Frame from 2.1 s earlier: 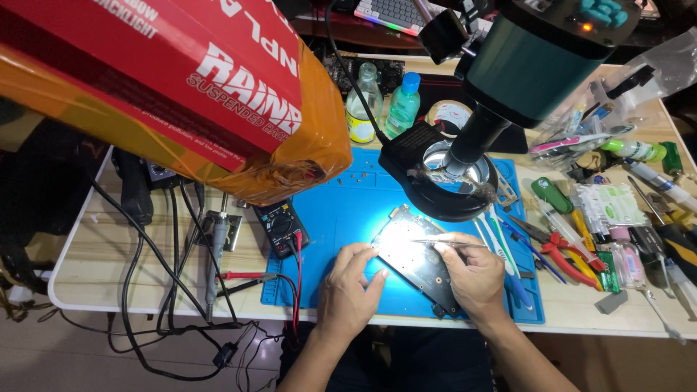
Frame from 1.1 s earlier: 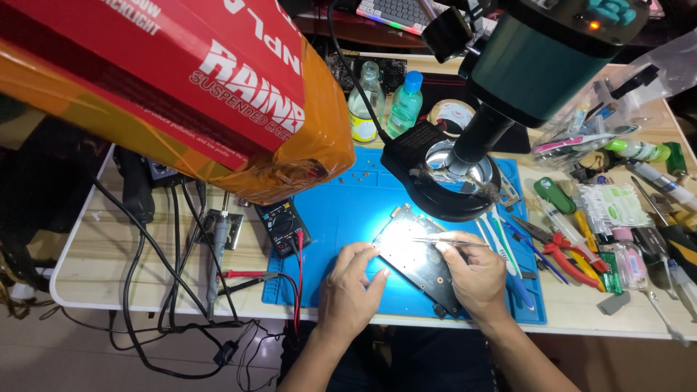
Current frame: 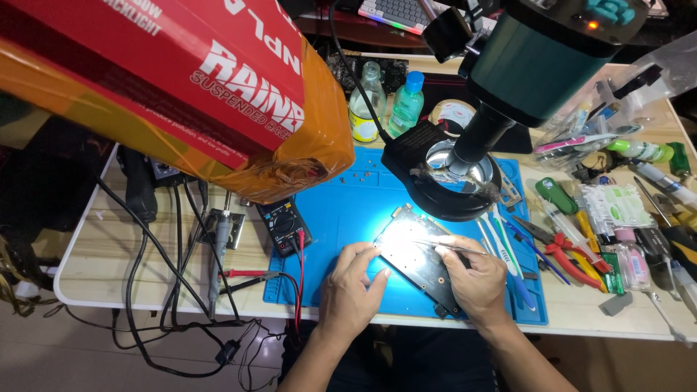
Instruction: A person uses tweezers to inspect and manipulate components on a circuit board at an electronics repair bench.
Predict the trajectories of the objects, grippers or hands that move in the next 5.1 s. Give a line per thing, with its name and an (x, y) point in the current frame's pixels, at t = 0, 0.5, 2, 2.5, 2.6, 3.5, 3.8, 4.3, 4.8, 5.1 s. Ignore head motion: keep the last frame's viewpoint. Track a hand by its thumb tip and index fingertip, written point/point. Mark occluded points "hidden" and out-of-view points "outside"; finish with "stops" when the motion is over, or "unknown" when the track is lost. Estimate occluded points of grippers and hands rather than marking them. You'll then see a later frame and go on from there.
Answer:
left hand: (386, 273)/(381, 251) (386, 273)/(380, 252) (385, 272)/(381, 251) (385, 272)/(381, 251) (385, 272)/(381, 251) (386, 270)/(382, 250) (386, 272)/(382, 252) (385, 267)/(384, 244) (392, 259)/(400, 239) (389, 260)/(400, 241)

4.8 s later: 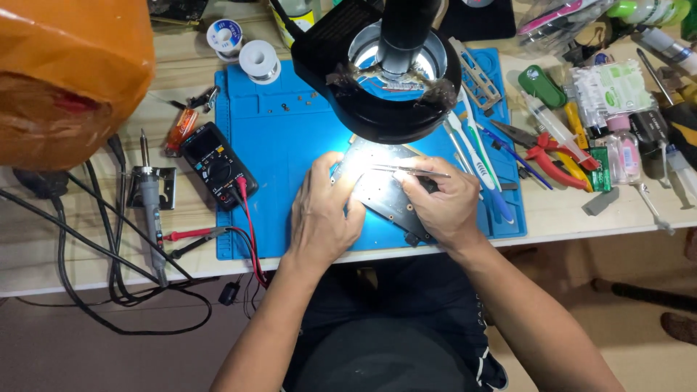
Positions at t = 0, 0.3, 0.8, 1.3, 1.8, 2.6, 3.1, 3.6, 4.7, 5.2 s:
metal tweezers: (412, 171) (411, 172) (418, 171) (413, 169) (415, 168) (472, 211) (466, 222) (467, 218) (459, 209) (459, 204)
left hand: (351, 194)/(358, 170) (348, 195)/(359, 171) (347, 197)/(352, 170) (359, 194)/(345, 162) (361, 195)/(346, 162) (360, 199)/(344, 161) (362, 201)/(349, 167) (366, 207)/(349, 171) (368, 206)/(346, 163) (367, 205)/(345, 162)
right hand: (402, 169)/(406, 165) (401, 170)/(404, 165) (403, 171)/(404, 163) (403, 167)/(401, 161) (400, 168)/(402, 160) (466, 210)/(467, 198) (415, 248)/(454, 211) (420, 248)/(457, 212) (416, 247)/(445, 201) (417, 244)/(445, 197)

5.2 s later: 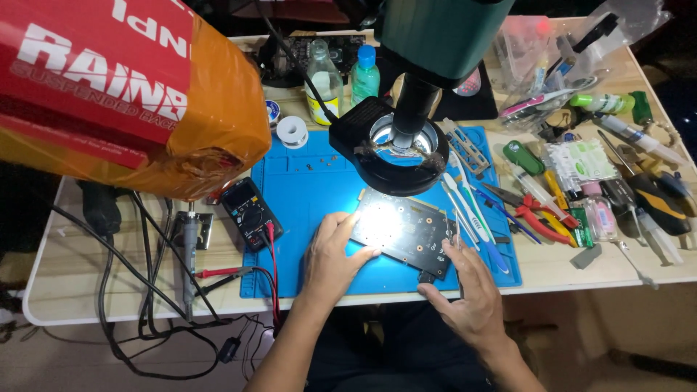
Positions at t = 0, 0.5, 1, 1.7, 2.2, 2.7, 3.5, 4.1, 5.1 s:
metal tweezers: (457, 253) (456, 260) (433, 215) (429, 214) (418, 221) stops
right hand: (421, 289)/(445, 246) (438, 271)/(443, 249) (419, 216)/(420, 207) (418, 214)/(418, 205) (409, 227)/(408, 225) (401, 224)/(403, 222) stops

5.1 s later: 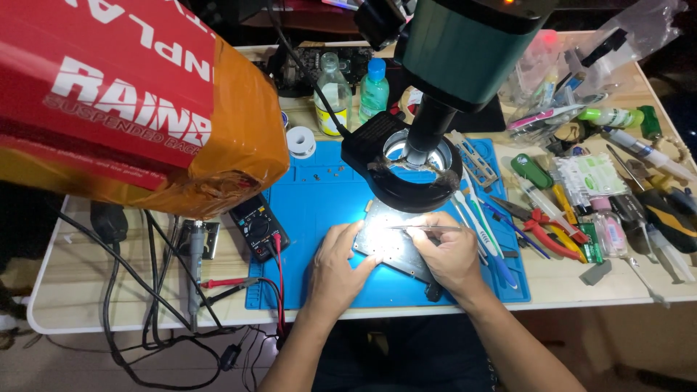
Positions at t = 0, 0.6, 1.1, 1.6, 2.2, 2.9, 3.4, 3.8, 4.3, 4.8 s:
metal tweezers: (424, 228) (423, 228) (423, 228) (423, 227) (422, 228) (422, 227) (423, 228) (426, 224) (407, 215) hidden
right hand: (413, 229)/(412, 227) (412, 229)/(412, 226) (413, 230)/(412, 226) (414, 229)/(412, 226) (413, 230)/(413, 226) (413, 230)/(412, 225) (412, 229)/(412, 227) (414, 223)/(413, 222) (401, 200)/(402, 203) (403, 210)/(403, 216)

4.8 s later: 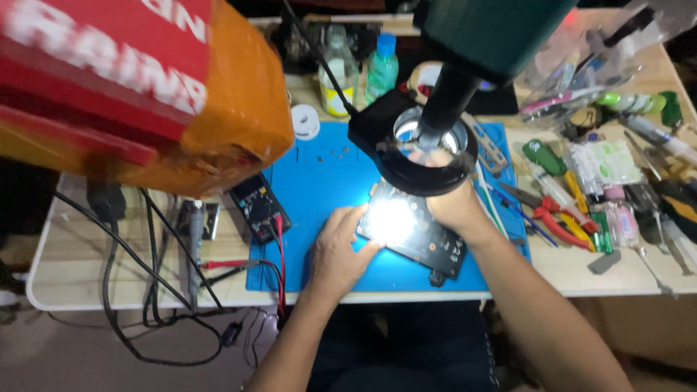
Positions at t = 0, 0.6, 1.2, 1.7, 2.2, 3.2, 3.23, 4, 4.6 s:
right hand: (408, 195)/(408, 201) (430, 227)/(429, 232) (430, 240)/(429, 247) (427, 205)/(426, 213) (430, 196)/(430, 205) (432, 204)/(432, 216) (432, 204)/(432, 216) (431, 204)/(432, 218) (406, 177)/(408, 199)

